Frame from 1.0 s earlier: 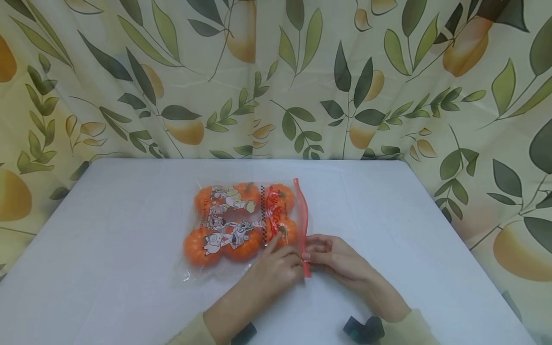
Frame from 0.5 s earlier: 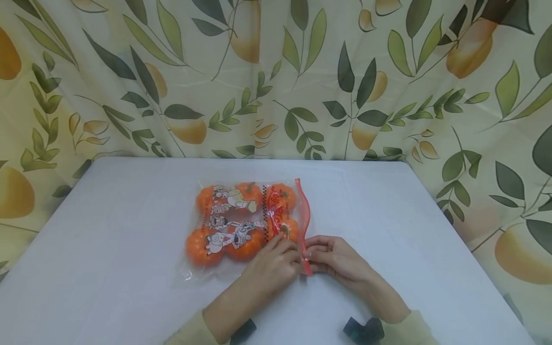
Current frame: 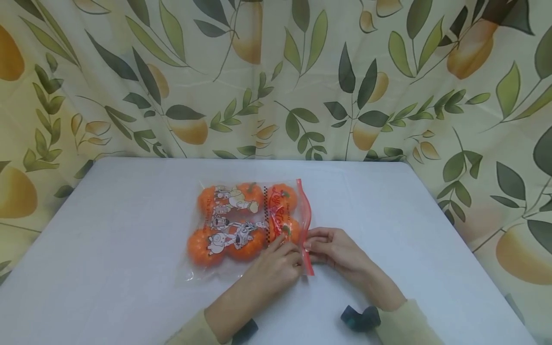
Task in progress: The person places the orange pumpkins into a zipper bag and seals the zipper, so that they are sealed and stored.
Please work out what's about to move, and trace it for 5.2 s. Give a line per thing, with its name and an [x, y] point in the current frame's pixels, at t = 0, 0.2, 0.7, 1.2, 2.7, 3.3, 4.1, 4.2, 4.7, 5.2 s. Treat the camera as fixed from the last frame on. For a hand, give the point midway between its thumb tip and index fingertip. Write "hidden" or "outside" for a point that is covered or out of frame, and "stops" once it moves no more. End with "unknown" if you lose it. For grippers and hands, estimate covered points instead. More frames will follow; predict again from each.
right hand: [314, 240] [315, 237] [316, 229] [317, 221] [314, 210] [313, 201] [312, 191] [312, 190] [311, 185] [311, 184]

